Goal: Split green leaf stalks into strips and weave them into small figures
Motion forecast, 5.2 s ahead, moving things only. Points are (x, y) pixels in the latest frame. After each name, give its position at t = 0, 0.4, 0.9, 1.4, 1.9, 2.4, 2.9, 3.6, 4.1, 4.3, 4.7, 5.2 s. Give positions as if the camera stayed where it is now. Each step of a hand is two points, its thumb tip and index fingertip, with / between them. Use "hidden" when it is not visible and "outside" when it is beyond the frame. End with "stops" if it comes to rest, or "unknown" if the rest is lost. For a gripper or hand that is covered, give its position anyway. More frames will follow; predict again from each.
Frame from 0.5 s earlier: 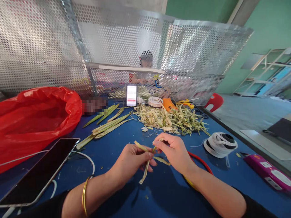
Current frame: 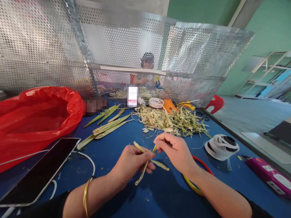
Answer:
cross-shaped woven leaf figure: (149, 157) (147, 156) (162, 171) (145, 133) (152, 141) (151, 158) (155, 160) (153, 153) (152, 167) (151, 168) (149, 156) (148, 151)
left hand: (156, 153)/(156, 159) (155, 151)/(154, 159) (156, 168)/(169, 170) (144, 136)/(147, 130) (133, 126)/(136, 128) (157, 155)/(156, 155) (142, 133)/(150, 144) (150, 154)/(151, 152) (157, 160)/(155, 174) (156, 162)/(152, 177) (151, 152)/(154, 159) (151, 147)/(156, 148)
right hand: (157, 141)/(156, 146) (157, 145)/(155, 147) (160, 144)/(159, 147) (161, 134)/(159, 139) (166, 136)/(161, 142) (160, 144)/(157, 146) (158, 141)/(161, 147) (157, 147)/(159, 154) (155, 150)/(156, 155) (155, 148)/(157, 154) (158, 154)/(154, 156) (155, 159)/(147, 156)

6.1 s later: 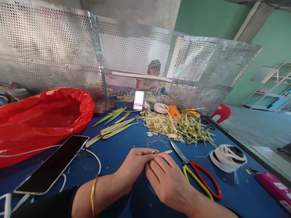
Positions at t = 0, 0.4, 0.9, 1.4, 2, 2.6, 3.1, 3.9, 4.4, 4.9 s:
cross-shaped woven leaf figure: (155, 154) (153, 154) (155, 152) (151, 149) (153, 151) (157, 150) (155, 150) (155, 151) (155, 153) (156, 157)
left hand: (159, 157)/(164, 156) (159, 154)/(162, 152) (159, 150)/(159, 145) (154, 147)/(152, 144) (157, 151)/(156, 148) (158, 153)/(161, 151) (157, 150)/(158, 146) (158, 152)/(153, 150) (156, 154)/(152, 153) (154, 157)/(154, 157)
right hand: (152, 173)/(145, 167) (155, 163)/(152, 165) (162, 151)/(161, 155) (161, 155)/(152, 151) (160, 162)/(154, 156) (159, 150)/(161, 155) (156, 149)/(158, 154) (160, 149)/(161, 149) (160, 152)/(160, 145) (158, 155)/(159, 145)

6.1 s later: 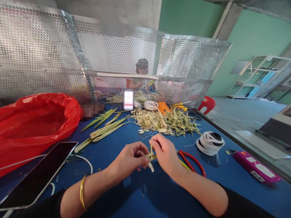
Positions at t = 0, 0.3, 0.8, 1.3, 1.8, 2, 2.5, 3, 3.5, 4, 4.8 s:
cross-shaped woven leaf figure: (151, 157) (152, 160) (152, 164) (145, 159) (135, 146) (139, 147) (142, 147) (139, 149) (138, 149) (137, 152) (147, 168)
left hand: (152, 160)/(148, 154) (155, 162)/(154, 163) (157, 169)/(150, 180) (150, 161)/(148, 167) (139, 150)/(141, 148) (143, 152)/(143, 155) (144, 153)/(148, 148) (141, 151)/(142, 159) (140, 151)/(141, 147) (139, 150)/(141, 147) (153, 171)/(152, 175)
right hand: (152, 140)/(152, 146) (149, 144)/(150, 149) (145, 144)/(147, 149) (146, 148)/(148, 154) (139, 159)/(140, 164) (140, 154)/(141, 164) (141, 154)/(141, 161) (138, 159)/(138, 169) (144, 147)/(146, 153) (143, 157)/(147, 165) (146, 148)/(149, 154)

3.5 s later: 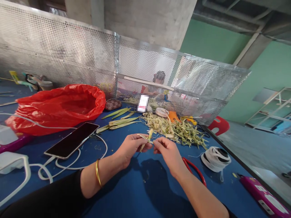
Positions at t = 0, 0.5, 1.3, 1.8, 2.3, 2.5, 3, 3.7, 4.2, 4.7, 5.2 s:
cross-shaped woven leaf figure: (148, 140) (147, 142) (154, 156) (153, 150) (149, 136) (151, 138) (149, 139) (149, 143) (147, 139) (150, 150) (154, 152)
left hand: (150, 141)/(151, 139) (149, 141)/(150, 140) (159, 158)/(158, 162) (158, 149)/(154, 157) (153, 139)/(153, 140) (154, 142)/(154, 143) (151, 142)/(149, 137) (151, 143)/(150, 144) (149, 137)/(149, 138) (156, 151)/(154, 154) (158, 156)/(158, 160)
right hand: (154, 139)/(154, 145) (151, 147)/(154, 154) (155, 141)/(157, 147) (156, 141)/(157, 146) (157, 143)/(155, 148) (146, 148)/(147, 158) (145, 151)/(147, 161) (151, 150)/(151, 159) (156, 138)/(153, 147) (157, 141)/(156, 145) (155, 142)/(157, 148)

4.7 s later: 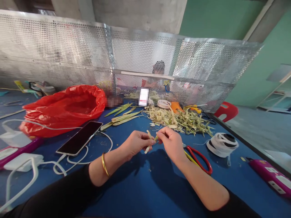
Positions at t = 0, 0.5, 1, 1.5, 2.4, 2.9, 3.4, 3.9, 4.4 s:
cross-shaped woven leaf figure: (152, 141) (156, 143) (157, 143) (154, 138) (154, 137) (151, 134) (152, 135) (148, 131) (149, 132)
left hand: (158, 141)/(156, 145) (160, 146)/(160, 150) (161, 137)/(162, 145) (159, 135)/(160, 137) (154, 131)/(156, 137) (152, 136)/(152, 136) (154, 137)/(154, 135) (151, 130)/(152, 132) (152, 133)/(152, 133)
right hand: (158, 132)/(158, 137) (156, 134)/(159, 139) (158, 131)/(160, 136) (160, 128)/(159, 128) (163, 130)/(160, 125) (148, 146)/(143, 140) (147, 147)/(144, 145) (151, 140)/(151, 136) (156, 137)/(157, 143)

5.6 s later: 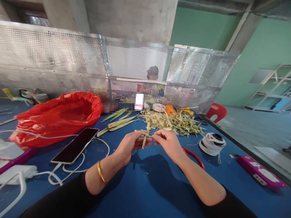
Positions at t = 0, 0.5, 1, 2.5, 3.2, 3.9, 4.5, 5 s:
cross-shaped woven leaf figure: (146, 135) (149, 138) (148, 141) (146, 142) (146, 141) (146, 142) (151, 144) (151, 144)
left hand: (145, 130)/(148, 133) (148, 134)/(148, 137) (149, 134)/(148, 142) (149, 138)/(149, 140) (148, 139)/(148, 139) (148, 141)/(148, 139) (128, 109)/(130, 110) (128, 109)/(126, 110)
right hand: (154, 134)/(154, 139) (157, 135)/(155, 139) (151, 139)/(153, 143) (151, 142)/(149, 146) (153, 140)/(148, 143) (152, 140)/(150, 146) (155, 139)/(152, 136) (155, 138)/(153, 137)

